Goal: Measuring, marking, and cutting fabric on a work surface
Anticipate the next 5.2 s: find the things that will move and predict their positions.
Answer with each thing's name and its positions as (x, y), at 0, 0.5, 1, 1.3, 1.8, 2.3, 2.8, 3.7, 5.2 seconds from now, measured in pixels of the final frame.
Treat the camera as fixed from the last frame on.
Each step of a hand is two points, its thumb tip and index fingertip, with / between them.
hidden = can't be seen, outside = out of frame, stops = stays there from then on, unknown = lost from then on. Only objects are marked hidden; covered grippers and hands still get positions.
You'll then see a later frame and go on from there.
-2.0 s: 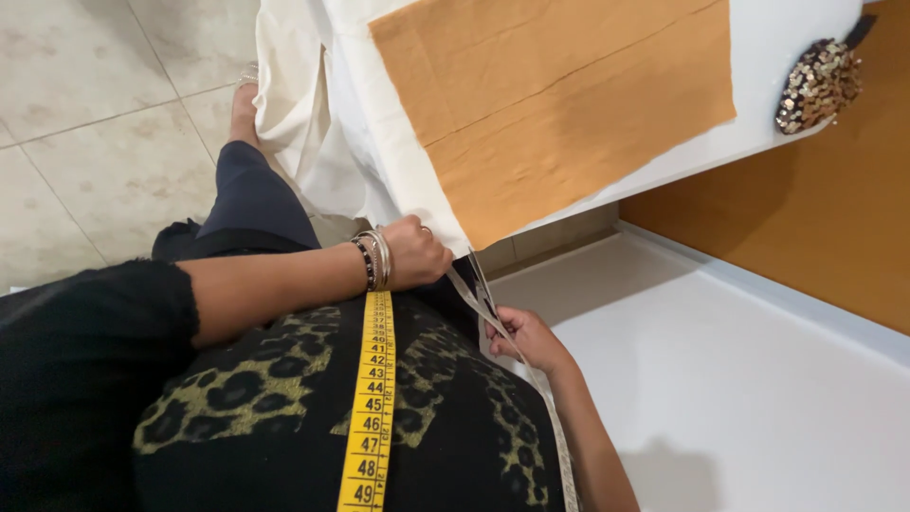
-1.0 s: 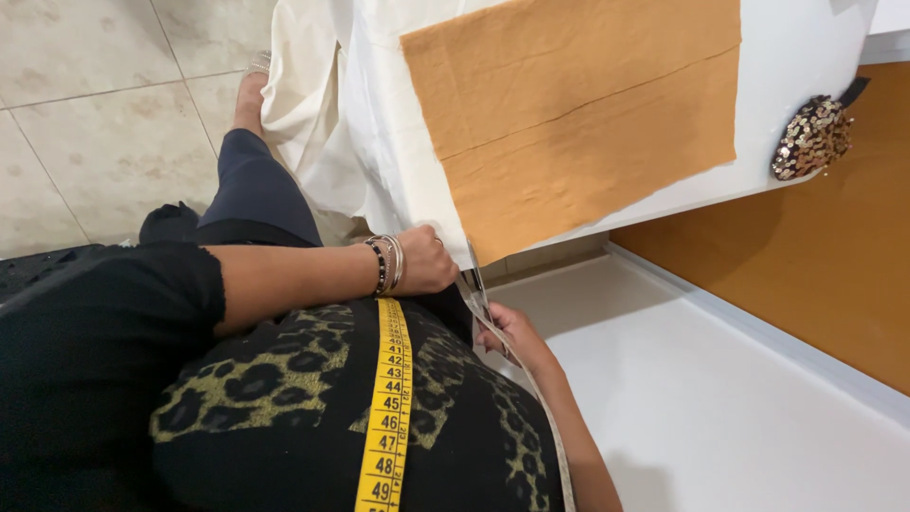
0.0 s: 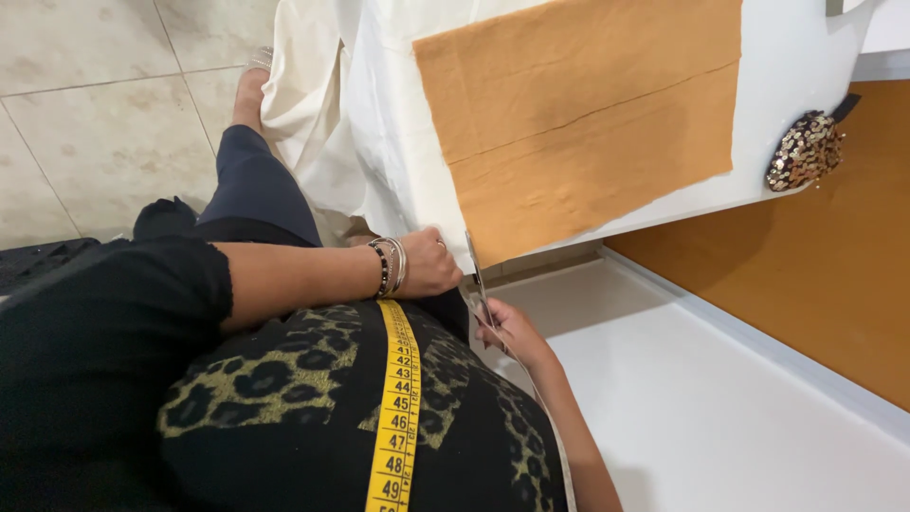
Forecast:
silver metal scissors: (481, 284) (483, 280) (485, 278) (484, 268) (486, 269) (482, 256) (480, 237) (472, 222) (456, 167)
large cream fabric: (373, 122) (374, 125) (377, 124) (381, 122) (383, 120) (382, 119) (384, 113) (382, 99) (393, 41)
right hand: (470, 332)/(483, 326) (469, 323)/(481, 319) (471, 320)/(484, 316) (471, 309)/(481, 302) (474, 309)/(489, 308) (467, 297)/(486, 297) (465, 283)/(484, 281) (461, 260)/(478, 264) (438, 205)/(458, 213)

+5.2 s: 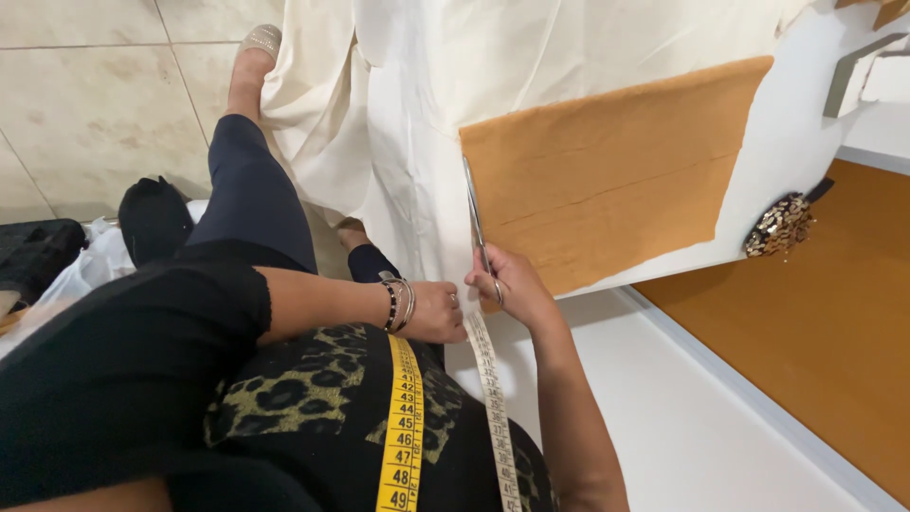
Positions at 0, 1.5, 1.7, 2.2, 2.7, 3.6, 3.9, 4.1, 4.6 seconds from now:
silver metal scissors: (479, 236) (468, 206) (465, 217) (547, 223) (552, 205) (539, 203) (491, 212) (463, 240) (474, 223)
large cream fabric: (427, 100) (484, 27) (500, 12) outside outside outside outside outside outside
left hand: (461, 325)/(447, 329) (421, 311)/(413, 306) (361, 275)/(354, 264) (342, 163)/(352, 150) (304, 136)/(328, 135) (319, 78)/(375, 94) (321, 124)/(414, 135) (324, 142)/(424, 149) (353, 164)/(423, 179)
right hand: (461, 274)/(477, 276) (447, 244)/(467, 250) (443, 252)/(467, 255) (506, 218)/(514, 232) (512, 203)/(517, 223) (500, 198)/(505, 222) (456, 252)/(477, 263) (441, 277)/(459, 288) (454, 261)/(474, 269)

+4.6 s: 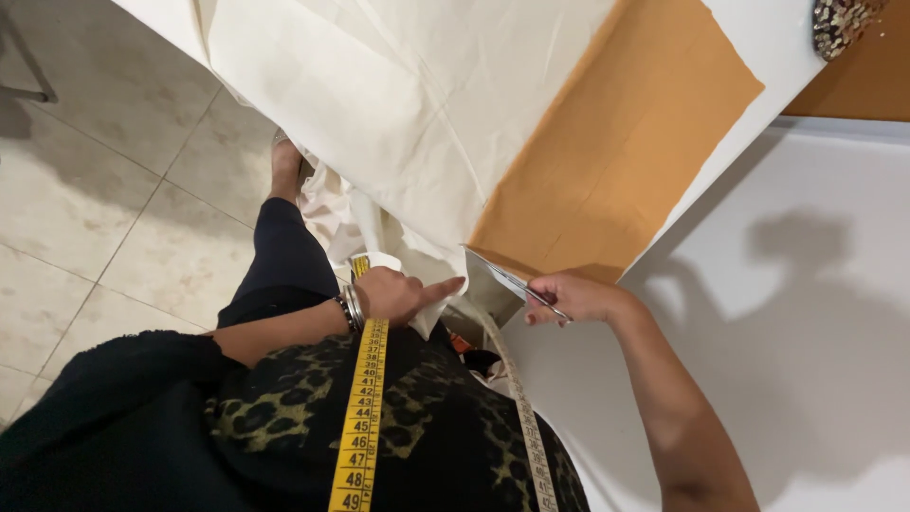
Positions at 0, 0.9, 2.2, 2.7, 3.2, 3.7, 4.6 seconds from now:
silver metal scissors: (518, 284) (491, 268) (446, 285) (439, 264) (439, 262) (436, 265) (446, 245)
large cream fabric: (384, 114) (389, 123) (338, 49) (326, 28) (319, 30) stops
left hand: (418, 311)/(463, 284) (423, 309)/(464, 285) (368, 293)/(422, 236) (371, 270)/(434, 219) (367, 267)/(425, 225) (362, 286)/(423, 261) (332, 292)/(402, 287)
right hand: (521, 325)/(543, 313) (499, 314)/(522, 298) (416, 326)/(421, 314) (394, 292)/(402, 302) (395, 289)/(403, 301) (392, 291)/(398, 303) (403, 279)/(411, 281)

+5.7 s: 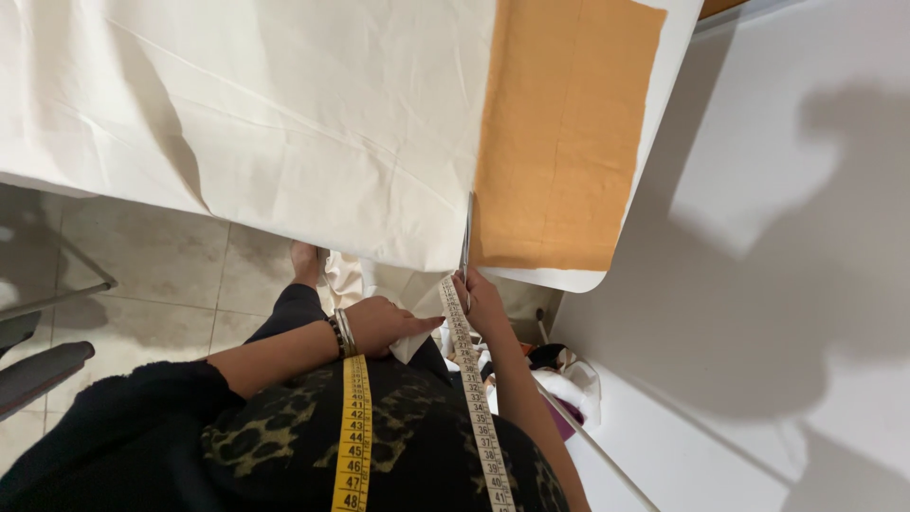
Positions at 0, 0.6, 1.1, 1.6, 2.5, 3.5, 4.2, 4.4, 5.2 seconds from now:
silver metal scissors: (468, 247) (470, 243) (468, 231) (472, 213) (474, 194) (484, 152) (486, 134) (487, 128) (493, 90)
large cream fabric: (277, 128) (274, 114) (270, 114) (277, 113) (245, 82) (239, 61) (244, 68) (247, 71) (250, 80)
left hand: (383, 347)/(442, 320) (385, 348)/(439, 303) (387, 353)/(439, 318) (389, 347)/(438, 320) (385, 342)/(440, 322) (406, 338)/(443, 326) (413, 339)/(445, 327) stops
right hand: (449, 275)/(451, 284) (449, 263)/(453, 283) (447, 249)/(454, 269) (452, 229)/(454, 256) (448, 208)/(457, 243) (458, 163)/(467, 205) (460, 148)/(466, 179) (464, 138)/(478, 190) (469, 98)/(486, 156)

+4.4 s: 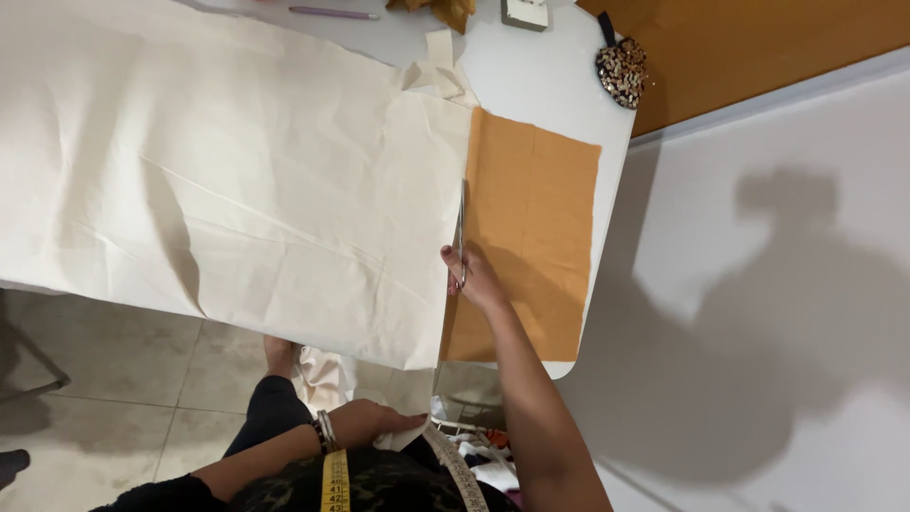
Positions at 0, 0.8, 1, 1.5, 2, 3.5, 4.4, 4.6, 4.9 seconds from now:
silver metal scissors: (462, 236) (466, 207) (468, 207) (470, 190) (467, 172) (527, 234) (596, 217) (580, 234) (510, 290)
large cream fabric: (249, 185) (250, 192) (251, 194) (249, 196) (250, 198) (246, 195) (222, 197) (229, 199) (231, 202)
left hand: (390, 433)/(425, 421) (396, 436)/(432, 421) (396, 435)/(433, 420) (400, 440)/(433, 422) (398, 444)/(431, 423) (379, 431)/(403, 406) (347, 410)/(346, 394) (295, 397)/(309, 397) (298, 384)/(304, 384)
right hand: (442, 245)/(455, 288) (447, 214)/(462, 259) (449, 218)/(462, 249) (450, 202)/(462, 224) (448, 184)/(455, 196) (504, 257)/(510, 268) (585, 244)/(592, 233) (561, 255)/(558, 256) (497, 323)/(507, 310)

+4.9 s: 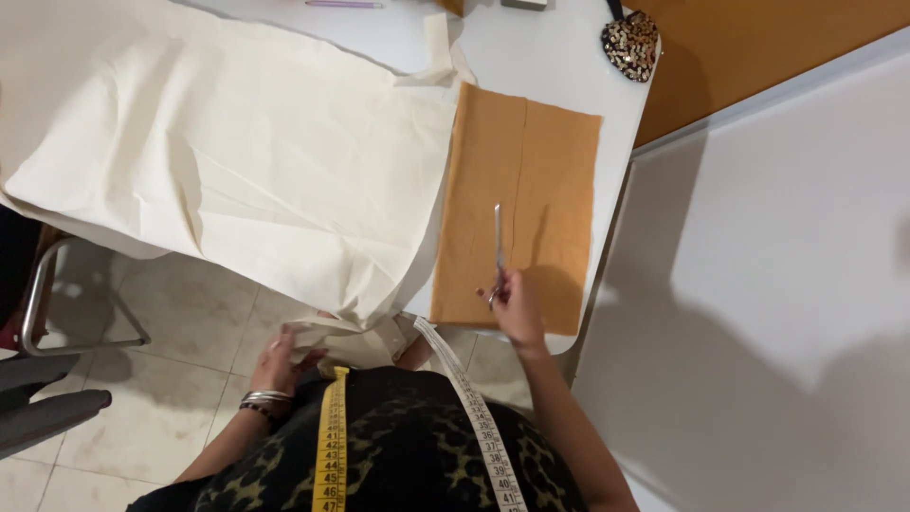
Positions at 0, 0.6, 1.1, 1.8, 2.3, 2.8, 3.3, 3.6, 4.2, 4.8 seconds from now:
silver metal scissors: (499, 257) (478, 282) (463, 288) (478, 166) (552, 81) stops
large cream fabric: (242, 159) (209, 152) (217, 158) (216, 161) (206, 163) (211, 165) (228, 159) (229, 127) (235, 114) (249, 128)
left hand: (290, 326)/(301, 332) (344, 341)/(347, 310) (334, 337)/(352, 324) (357, 330)/(363, 308) (347, 322)/(350, 309) (184, 125)/(132, 57) (112, 12)/(83, 8) outside (269, 50)/(250, 3) (287, 57)/outside
right hand: (486, 291)/(498, 279) (459, 314)/(474, 308) (443, 303)/(445, 314) (466, 202)/(473, 195) (556, 113)/(559, 99) (429, 119)/(432, 94) (417, 108)/(424, 106) (438, 79)/(447, 82) (356, 96)/(374, 54) (354, 206)/(372, 152)

